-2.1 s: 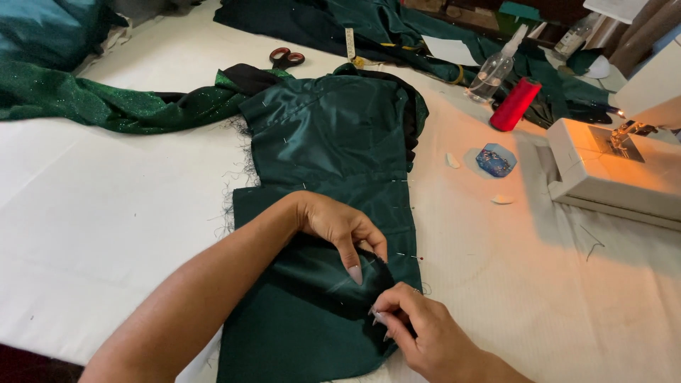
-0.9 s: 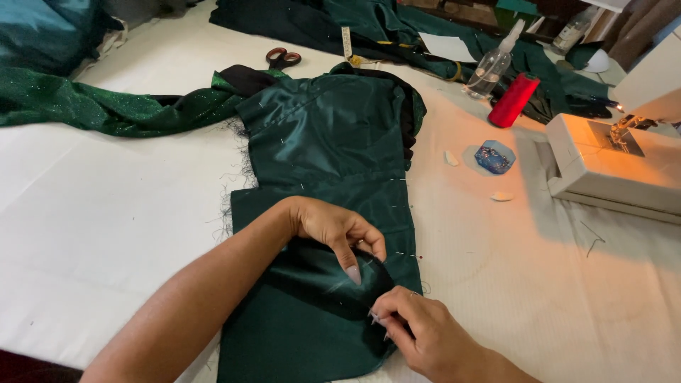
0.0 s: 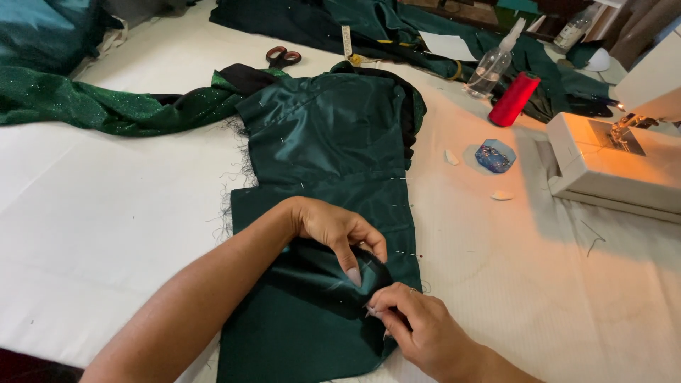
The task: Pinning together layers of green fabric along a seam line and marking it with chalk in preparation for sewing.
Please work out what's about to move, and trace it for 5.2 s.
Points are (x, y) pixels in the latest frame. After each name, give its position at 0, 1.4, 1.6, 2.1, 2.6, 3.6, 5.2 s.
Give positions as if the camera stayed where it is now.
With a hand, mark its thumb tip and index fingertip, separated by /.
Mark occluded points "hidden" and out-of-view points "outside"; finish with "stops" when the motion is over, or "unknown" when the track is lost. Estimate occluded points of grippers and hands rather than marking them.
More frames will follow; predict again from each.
dark green satin bodice piece: (332, 191) (340, 188) (339, 193) (332, 211) (333, 206) (330, 197) (329, 200)
straight sewing pin: (368, 313) (345, 333) stops
left hand: (352, 278)/(381, 270) (343, 270)/(363, 264) (323, 282)/(342, 280) outside (368, 344)/(356, 279) (331, 339)/(318, 251) (280, 192)/(244, 184)
right hand: (379, 316)/(373, 307) (375, 322)/(387, 264) (378, 335)/(383, 320) outside/(395, 373) (395, 334)/(383, 311) (376, 275)/(373, 273) (365, 345)/(371, 339)

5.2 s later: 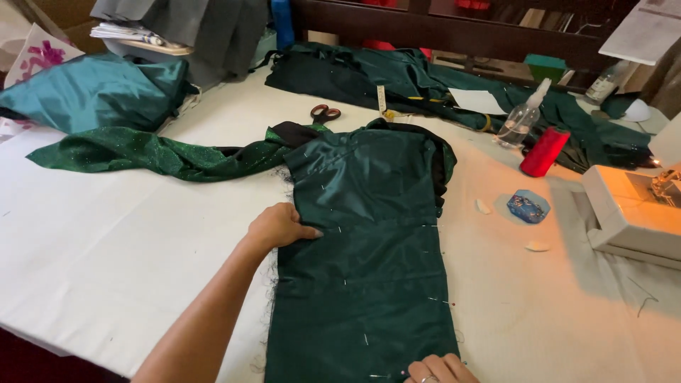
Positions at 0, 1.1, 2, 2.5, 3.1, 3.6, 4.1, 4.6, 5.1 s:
dark green satin bodice piece: (364, 243) (449, 264) (440, 240) (444, 243) (447, 246) (439, 244) (436, 256) (447, 262) (449, 264)
straight sewing pin: (339, 229) (339, 229) (339, 229) (339, 229) (339, 229) (339, 229) (339, 229) (392, 272) (459, 327)
left hand: (321, 235)/(291, 226) (387, 323)/(429, 301) (418, 271)/(421, 278) (420, 271)/(432, 276) (418, 274)/(436, 274) (403, 278)/(426, 284) (373, 320)/(412, 310) (358, 305)/(384, 293) (417, 369)/(413, 337)
right hand: outside (574, 382)/(555, 348) (456, 303)/(457, 309) (484, 285)/(478, 281) (484, 284)/(474, 282) (442, 312)/(440, 318) (417, 360)/(417, 329) (416, 360)/(412, 325) (475, 322)/(467, 312)

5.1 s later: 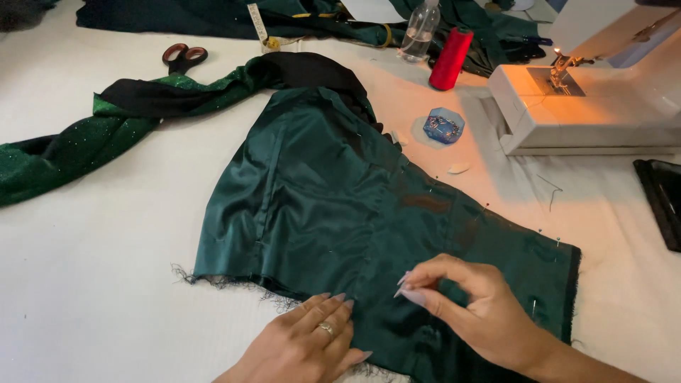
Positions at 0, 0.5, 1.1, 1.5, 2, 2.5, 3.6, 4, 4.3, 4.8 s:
straight sewing pin: (400, 290) (358, 295) (357, 301) (367, 312) (363, 318) (364, 305) (358, 311) hidden hidden hidden
left hand: (364, 362)/(354, 323) (354, 343)/(351, 315) (354, 340)/(344, 303) (354, 341)/(345, 301) (354, 341)/(345, 305) (355, 339)/(342, 295) (353, 345)/(343, 306) (205, 200)/(214, 236) (208, 190)/(211, 225) (217, 176)/(206, 188)
right hand: (415, 294)/(404, 284) (372, 296)/(363, 290) (373, 302)/(361, 293) (375, 312)/(366, 306) (371, 312)/(362, 320) (368, 311)/(379, 301) (357, 317)/(388, 289) (370, 366)/(337, 291) (369, 372)/(332, 298) (366, 357)/(331, 302)

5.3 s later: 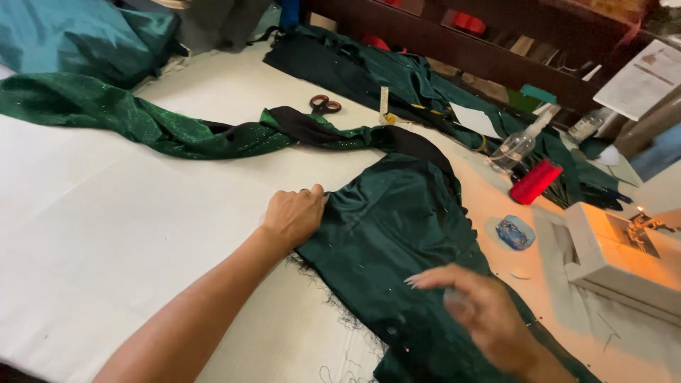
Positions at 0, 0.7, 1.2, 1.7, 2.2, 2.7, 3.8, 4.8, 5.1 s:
dark green satin bodice piece: (431, 277) (431, 276) (426, 275) (421, 278) stops
left hand: (327, 197)/(312, 203) (323, 197)/(311, 204) (319, 199)/(313, 201) (315, 203)/(314, 204) (316, 194)/(305, 193) (279, 218)/(281, 208) (327, 271)/(293, 229) (328, 274)/(283, 224) (328, 278)/(282, 225)
right hand: (446, 289)/(417, 288) (386, 245)/(403, 287) (361, 231)/(377, 266) (329, 226)/(352, 260) (314, 210)/(335, 246) (306, 215)/(328, 252) (298, 212)/(326, 248) (270, 170)/(288, 211) (266, 170)/(284, 205)

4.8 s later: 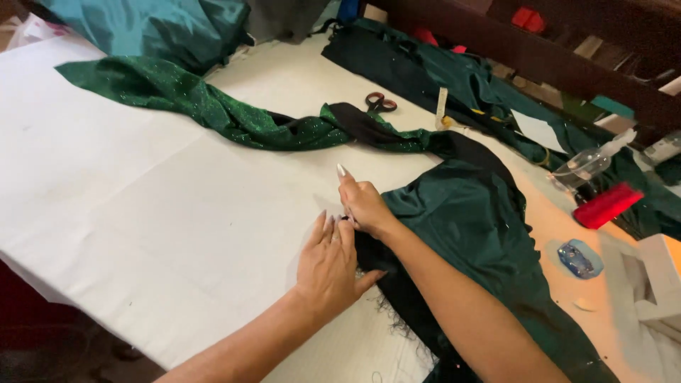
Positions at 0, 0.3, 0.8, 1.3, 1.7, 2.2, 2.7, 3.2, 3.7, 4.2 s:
left hand: (385, 275)/(344, 220) (385, 280)/(343, 221) (391, 276)/(343, 220) (387, 273)/(342, 219) (386, 276)/(344, 222) (391, 279)/(343, 223) (394, 280)/(346, 226) (387, 280)/(356, 232) stops
right hand: (339, 166)/(353, 208) (335, 165)/(350, 202) (341, 177)/(343, 213) (348, 192)/(356, 232) (363, 185)/(381, 223) (353, 167)/(354, 211) (352, 175)/(355, 216) (376, 212)/(385, 257) (391, 228)/(405, 273) (411, 245)/(429, 286)

